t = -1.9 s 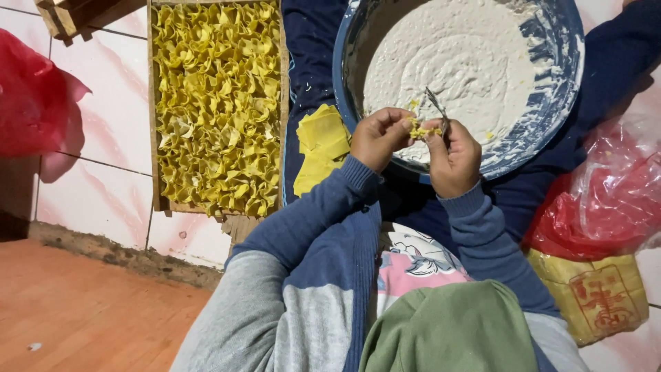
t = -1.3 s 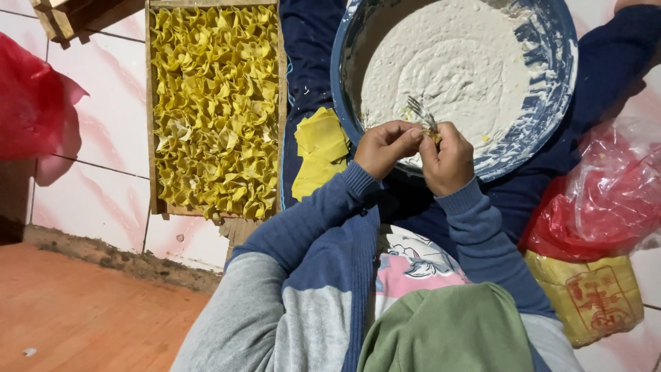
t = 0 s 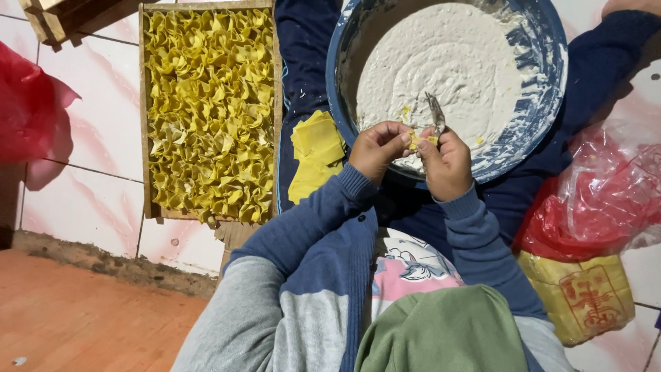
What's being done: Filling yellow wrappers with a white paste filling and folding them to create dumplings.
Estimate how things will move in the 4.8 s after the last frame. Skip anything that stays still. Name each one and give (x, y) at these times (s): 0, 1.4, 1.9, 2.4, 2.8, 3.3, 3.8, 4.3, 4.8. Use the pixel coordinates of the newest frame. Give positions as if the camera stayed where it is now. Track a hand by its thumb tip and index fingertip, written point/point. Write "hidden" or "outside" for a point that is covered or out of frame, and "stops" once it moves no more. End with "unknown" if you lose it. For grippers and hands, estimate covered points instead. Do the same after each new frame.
metal fork: (436, 114) (427, 116) (442, 112) (389, 131) (372, 155) (339, 171) (333, 164) stops
yellow wrapper scraps: (418, 141) (422, 131) (392, 135) stops
stack of yellow wrappers: (311, 180) (311, 180) (311, 180) (299, 185) (295, 178) (309, 172) (308, 169) (315, 169) (316, 172)
left hand: (409, 136)/(409, 131) (412, 135)/(420, 121) (362, 140)/(364, 136) (319, 173)/(311, 164) (323, 207)/(311, 193) (326, 208)/(316, 196) (303, 185)/(301, 175) (329, 182)/(322, 167) (320, 180)/(320, 176)
right hand: (421, 139)/(420, 139) (416, 136)/(423, 135) (433, 133)/(439, 131) (396, 146)/(395, 143) (372, 162)/(369, 156) (353, 184)/(346, 174) (344, 183)/(345, 174) (344, 181)/(349, 168) (343, 181)/(349, 174)

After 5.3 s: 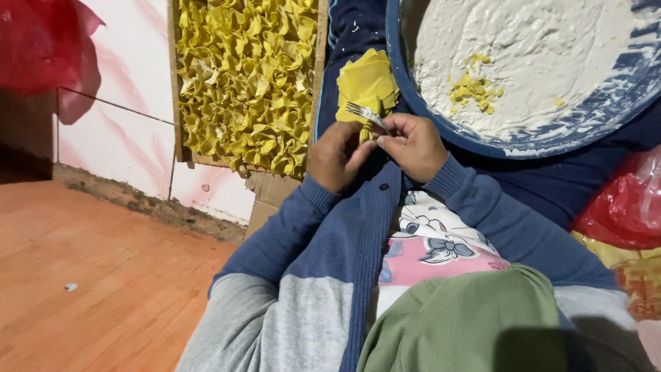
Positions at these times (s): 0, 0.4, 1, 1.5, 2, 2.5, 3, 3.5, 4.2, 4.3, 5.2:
metal fork: (372, 118) (359, 105) (360, 104) (365, 99) (400, 89) (394, 85) (410, 108) (395, 129) (425, 107) (438, 126) (387, 100)
stack of yellow wrappers: (365, 128) (345, 129) (345, 126) (351, 121) (336, 110) (323, 112) (345, 122) (364, 129) (330, 117) (329, 117) (363, 127)
left hand: (373, 144)/(361, 128) (346, 125)/(349, 123) (358, 126)/(358, 123) (354, 123)/(352, 119) (325, 114)/(327, 108) (311, 109)/(313, 106) (343, 118)/(341, 113) (361, 129)/(362, 128) (317, 116)/(320, 115) (316, 121)/(319, 115) (356, 131)/(359, 129)
right hand: (377, 139)/(376, 134) (360, 128)/(365, 126) (369, 122)/(368, 124) (374, 123)/(371, 123) (394, 104)/(391, 106) (396, 106)/(392, 99) (388, 109)/(390, 109) (376, 127)/(377, 122) (392, 99)/(399, 76) (429, 77)/(426, 59) (364, 132)/(369, 127)

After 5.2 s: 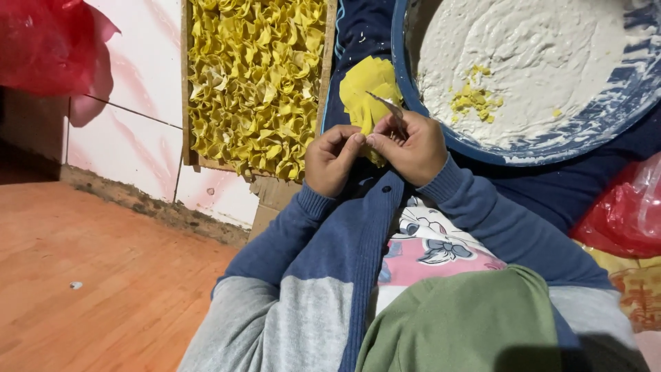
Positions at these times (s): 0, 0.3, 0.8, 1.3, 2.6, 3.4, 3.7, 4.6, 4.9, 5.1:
metal fork: (393, 109) (389, 109) (469, 73) (415, 99) (375, 112) (381, 111) (386, 104) (378, 108) (376, 111) (391, 100)
stack of yellow wrappers: (370, 134) (370, 134) (343, 121) (338, 122) (360, 133) stops
yellow wrapper sheet: hidden hidden (415, 103) (376, 130) hidden hidden hidden hidden hidden hidden
left hand: (363, 138)/(365, 136) (373, 143)/(367, 134) (335, 120)/(333, 118) (330, 119)/(328, 119) (356, 137)/(355, 135) (361, 139)/(357, 133) (359, 135)/(353, 131) (354, 132)/(351, 128) (363, 137)/(362, 132) (357, 133)/(357, 130)
right hand: (370, 139)/(374, 134) (376, 135)/(377, 132) (439, 93)/(435, 93) (392, 117)/(392, 112) (363, 141)/(369, 137) (376, 131)/(371, 133) (379, 124)/(376, 123) (371, 132)/(370, 128) (375, 133)/(373, 130) (388, 121)/(384, 120)

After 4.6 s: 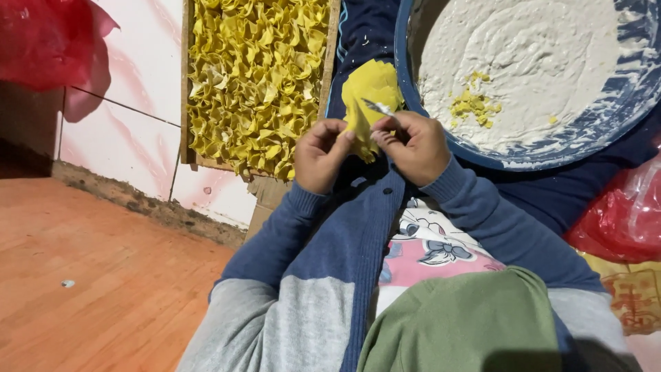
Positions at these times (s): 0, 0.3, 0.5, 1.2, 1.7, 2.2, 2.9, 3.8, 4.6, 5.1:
metal fork: (382, 110) (380, 112) (395, 102) (374, 121) (380, 118) (380, 120) (381, 117) (383, 110) (403, 106) (409, 104)
stack of yellow wrappers: (360, 130) (366, 133) (362, 130) (363, 137) (369, 136) (369, 134) (368, 131) (373, 123) (373, 132) (365, 130)
yellow wrapper sheet: hidden hidden (380, 122) (385, 102) hidden hidden hidden hidden hidden hidden
left hand: (357, 133)/(354, 129) (366, 138)/(365, 133) (360, 134)/(360, 131) (357, 136)/(356, 132) (372, 145)/(367, 138) (362, 138)/(365, 138) (369, 142)/(366, 137) (374, 145)/(376, 137) (368, 134)/(367, 134) (355, 133)/(352, 134)
right hand: (374, 133)/(373, 129) (378, 134)/(376, 131) (392, 123)/(387, 122) (365, 140)/(370, 138) (376, 132)/(376, 134) (375, 134)/(379, 135) (378, 128)/(382, 135) (385, 134)/(385, 137) (390, 129)/(387, 129) (390, 124)/(391, 124)

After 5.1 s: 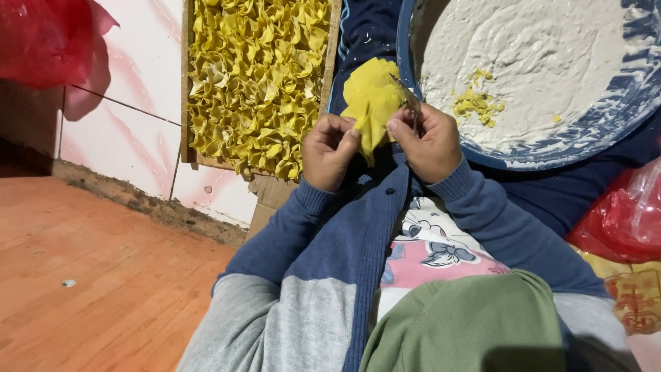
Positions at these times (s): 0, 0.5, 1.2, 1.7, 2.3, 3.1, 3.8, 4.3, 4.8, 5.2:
metal fork: (411, 102) (428, 94) (399, 99) (393, 106) (449, 86) (387, 110) (394, 109) (402, 108) (399, 108) (396, 110)
stack of yellow wrappers: (367, 129) (356, 128) (364, 133) (379, 130) (331, 120) (380, 134) (378, 129) stops
left hand: (356, 132)/(353, 132) (339, 121)/(330, 119) (361, 128)/(347, 120) (380, 136)/(368, 117) (325, 115)/(312, 108) (371, 134)/(368, 121) (376, 137)/(368, 123) (375, 138)/(374, 131) stops
right hand: (391, 123)/(393, 122) (397, 118)/(405, 119) (385, 126)/(390, 125) (388, 129)/(387, 128) (431, 101)/(430, 102) (386, 128)/(389, 134) (379, 141)/(386, 136) (385, 134)/(387, 136) (384, 133)/(387, 141) (381, 137)/(381, 138)

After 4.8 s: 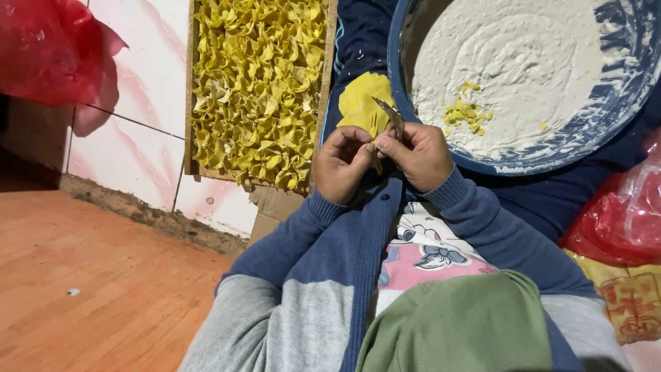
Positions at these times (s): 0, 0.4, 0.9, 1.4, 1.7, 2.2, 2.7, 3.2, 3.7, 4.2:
metal fork: (393, 116) (390, 118) (427, 103) (473, 91) (389, 111) (382, 122) (439, 96) (377, 128) (384, 119) (457, 91)
stack of yellow wrappers: (374, 134) (374, 135) (370, 147) (306, 123) (334, 131) (373, 146) (331, 129) (370, 148) (376, 146) (344, 127)
yellow wrapper sheet: hidden hidden (381, 121) (436, 104) (363, 114) hidden hidden hidden hidden hidden
left hand: (372, 146)/(368, 139) (370, 144)/(366, 135) (359, 138)/(353, 128) (294, 119)/(283, 116) (331, 129)/(322, 121) (368, 145)/(360, 130) (325, 125)/(316, 118) (367, 145)/(360, 135) (378, 150)/(369, 135) (327, 122)/(318, 114)
right hand: (379, 140)/(382, 147) (376, 143)/(376, 145) (406, 122)/(404, 125) (439, 108)/(439, 106) (386, 128)/(381, 128) (379, 146)/(379, 146) (423, 119)/(427, 119) (372, 159)/(379, 150) (382, 147)/(383, 145) (434, 108)/(440, 108)

